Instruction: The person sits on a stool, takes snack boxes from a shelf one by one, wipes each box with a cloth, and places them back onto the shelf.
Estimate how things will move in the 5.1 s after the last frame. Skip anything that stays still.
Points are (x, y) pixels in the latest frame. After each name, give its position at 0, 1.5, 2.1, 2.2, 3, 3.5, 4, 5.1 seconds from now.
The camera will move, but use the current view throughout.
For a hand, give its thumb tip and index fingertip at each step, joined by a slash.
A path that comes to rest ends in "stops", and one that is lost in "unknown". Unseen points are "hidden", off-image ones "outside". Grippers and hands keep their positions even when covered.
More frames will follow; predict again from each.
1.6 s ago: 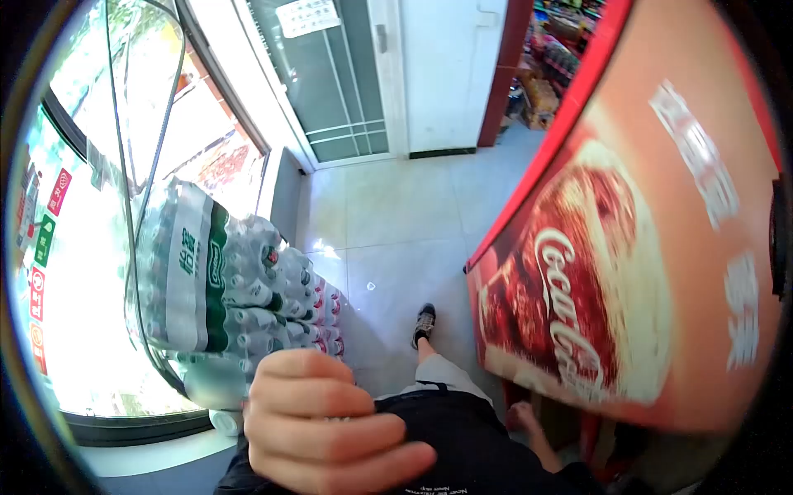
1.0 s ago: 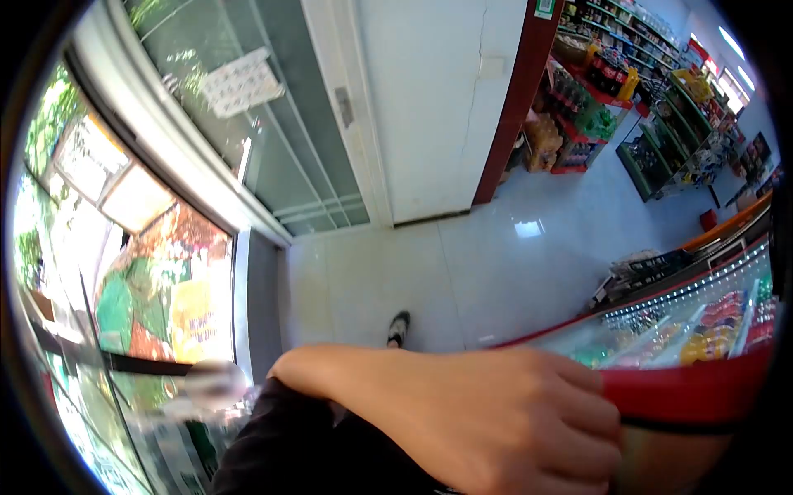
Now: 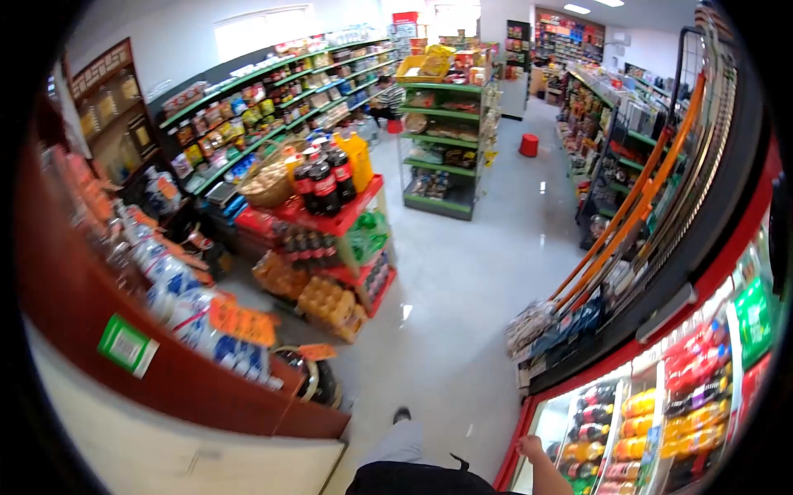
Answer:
left hand: (342, 467)/(345, 480) (478, 202)/(472, 205) (500, 173)/(500, 174) (504, 169)/(504, 170) (520, 115)/(521, 117) (540, 145)/(540, 147) (520, 113)/(522, 117) (518, 121)/(519, 122)
right hand: (516, 444)/(514, 445) (554, 205)/(553, 207) (569, 166)/(569, 166) (571, 155)/(570, 156) (563, 132)/(563, 135) (548, 113)/(547, 115) (533, 106)/(531, 107) (515, 114)/(516, 114)

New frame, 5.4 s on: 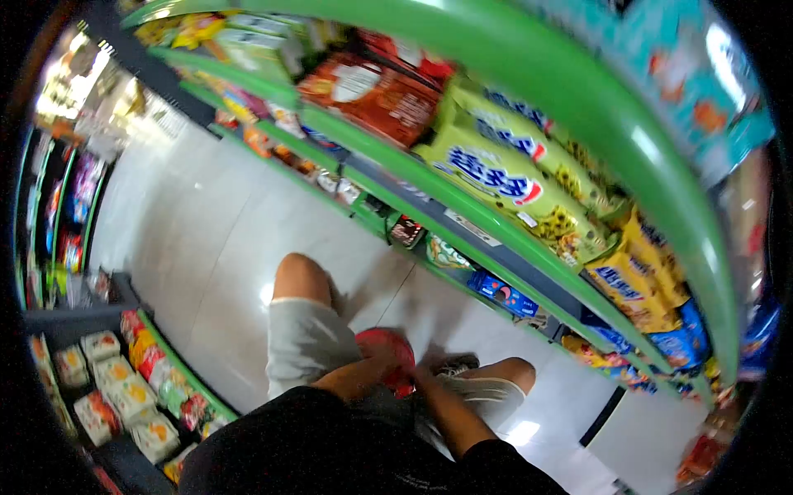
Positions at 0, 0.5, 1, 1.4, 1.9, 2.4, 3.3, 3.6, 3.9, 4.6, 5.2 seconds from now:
black smartphone: (405, 231) (405, 231) (405, 231) (405, 231) (405, 231) (414, 221) (328, 221) (332, 221) (333, 219) (326, 217) (373, 249)
left hand: (413, 355)/(406, 351) (403, 339)/(398, 336) (378, 240)/(368, 241) (392, 227)/(382, 221) (388, 238)/(393, 235) (413, 234)/(402, 206) (342, 227)/(344, 228) (345, 223)/(349, 226) (349, 222)/(350, 222) (348, 223)/(340, 219) (378, 232)/(380, 247)
right hand: (398, 372)/(402, 369) (388, 355)/(392, 351) (409, 307)/(413, 300) (387, 269)/(396, 263) (389, 257)/(393, 248) (383, 269)/(387, 256) (357, 262)/(359, 255) (358, 258)/(359, 248) (359, 256)/(361, 250) (374, 258)/(371, 254) (387, 253)/(382, 248)

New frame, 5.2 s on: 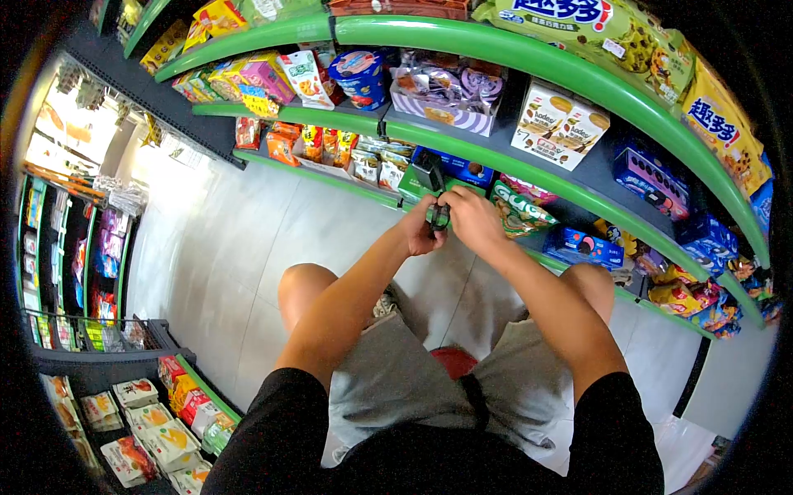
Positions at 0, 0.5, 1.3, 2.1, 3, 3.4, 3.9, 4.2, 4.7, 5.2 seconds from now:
black smartphone: (435, 218) (441, 223) (462, 208) (458, 209) (443, 229) (418, 331) (410, 258) (430, 255) (441, 248) (450, 237)
black power bank with cable: (428, 165) (428, 165) (428, 165) (423, 172) (404, 223) (427, 235) (419, 300) (399, 281) (413, 283) (427, 287)
left hand: (437, 196)/(443, 216) (445, 195)/(450, 207) (462, 191)/(461, 199) (427, 186)/(416, 158) (406, 247)/(411, 204) (419, 253)/(440, 216) (438, 269)/(451, 242) (433, 259)/(444, 233) (448, 257)/(462, 227) (455, 260)/(467, 242)
right hand: (455, 210)/(447, 206) (453, 201)/(458, 194) (470, 188)/(449, 193) (465, 189)/(453, 193) (432, 240)/(441, 241) (443, 329)/(433, 332) (451, 231)/(396, 265) (456, 238)/(418, 259) (489, 224)/(476, 225) (450, 270)/(465, 235)

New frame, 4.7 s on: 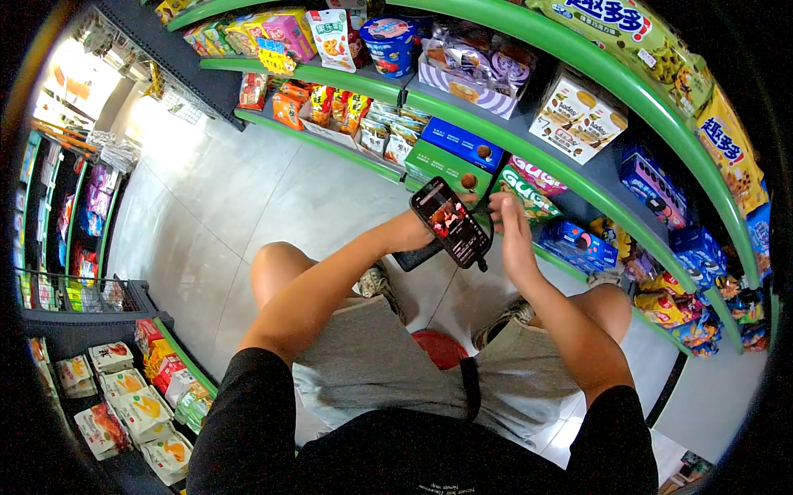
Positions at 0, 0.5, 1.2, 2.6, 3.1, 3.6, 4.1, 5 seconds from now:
black smartphone: (451, 222) (460, 212) (484, 170) (472, 167) stops
black power bank with cable: (416, 255) (428, 261) (394, 227) (447, 151) stops
left hand: (457, 230)/(475, 202) (462, 235)/(475, 219) (404, 227)/(395, 198) (437, 169)/(435, 118) (435, 224)/(418, 212) (594, 321)/(602, 313) (664, 401)/(685, 385) (623, 207)/(641, 189)
right hand: (505, 202)/(488, 202) (459, 244)/(476, 211) (466, 175)/(475, 191) (461, 191)/(478, 185) (525, 302)/(526, 284) (607, 273)/(609, 268) (606, 293)/(603, 288) (609, 273)/(612, 274)

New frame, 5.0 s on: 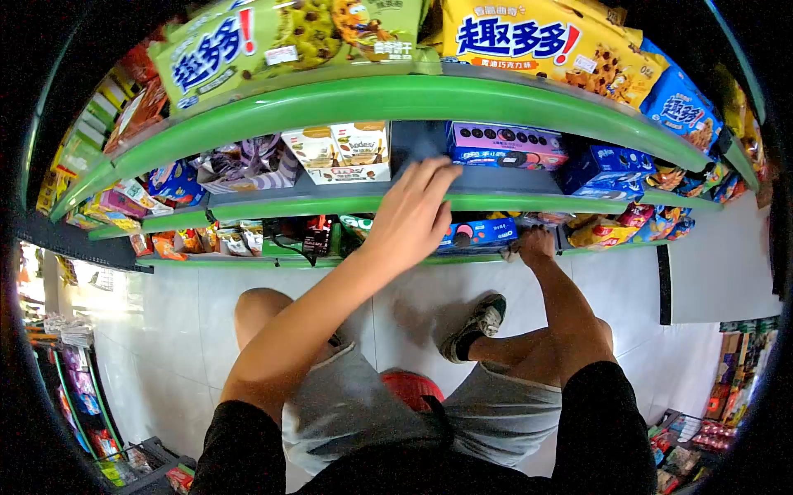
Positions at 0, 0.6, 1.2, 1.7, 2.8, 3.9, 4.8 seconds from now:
gray cleaning cloth: (525, 241) (557, 270) (523, 265) (442, 274) (466, 242) (447, 267) (468, 241)
blue and purple Oreo box: (507, 146) (508, 151) (456, 283) (439, 305) (443, 297) (419, 283) (431, 308)
left hand: (446, 206)/(457, 173) (471, 181)/(463, 150) (422, 319)/(417, 282) (408, 279)/(425, 277) (411, 290)/(431, 277) (398, 268)/(423, 285) (416, 288)/(435, 286)
right hand: (519, 241)/(525, 237) (606, 239)/(569, 235) (528, 264)/(532, 235) (445, 289)/(451, 275) (467, 241)/(473, 238) (450, 282)/(459, 255) (463, 242)/(476, 225)

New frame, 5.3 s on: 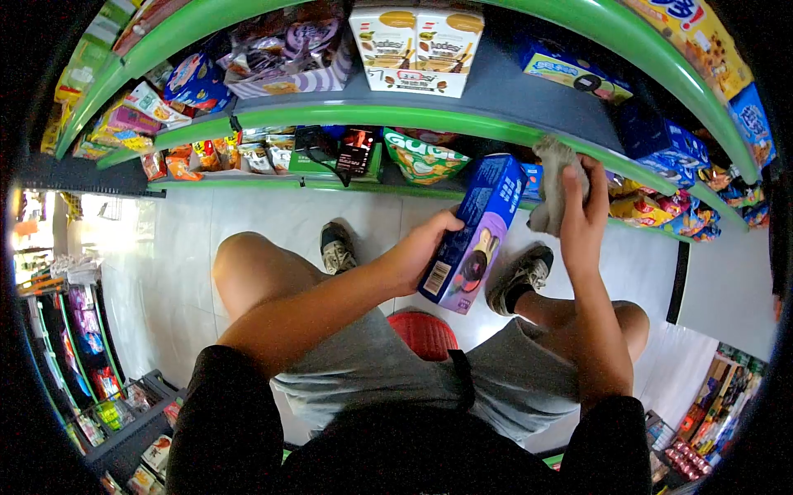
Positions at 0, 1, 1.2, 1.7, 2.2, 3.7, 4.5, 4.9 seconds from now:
gray cleaning cloth: (556, 183) (516, 190) (540, 179) (566, 175) (429, 281) (523, 210) (523, 186) (525, 197)
blue and purple Oreo box: (472, 233) (470, 259) (478, 249) (482, 237) (472, 194) (478, 217) (489, 239) (456, 234)
left hand: (464, 219)/(488, 234) (469, 208)/(488, 229) (495, 250)/(494, 231) (476, 235)/(486, 215) (450, 177)/(472, 198) (467, 244)/(465, 202) (470, 259)/(475, 221) (436, 201)/(458, 216)
right hand: (568, 172)/(570, 163) (515, 203)/(533, 180) (544, 175)/(558, 160) (571, 166)/(578, 158) (435, 309)/(437, 274) (537, 207)/(543, 186) (527, 187)/(540, 171) (528, 197)/(540, 173)

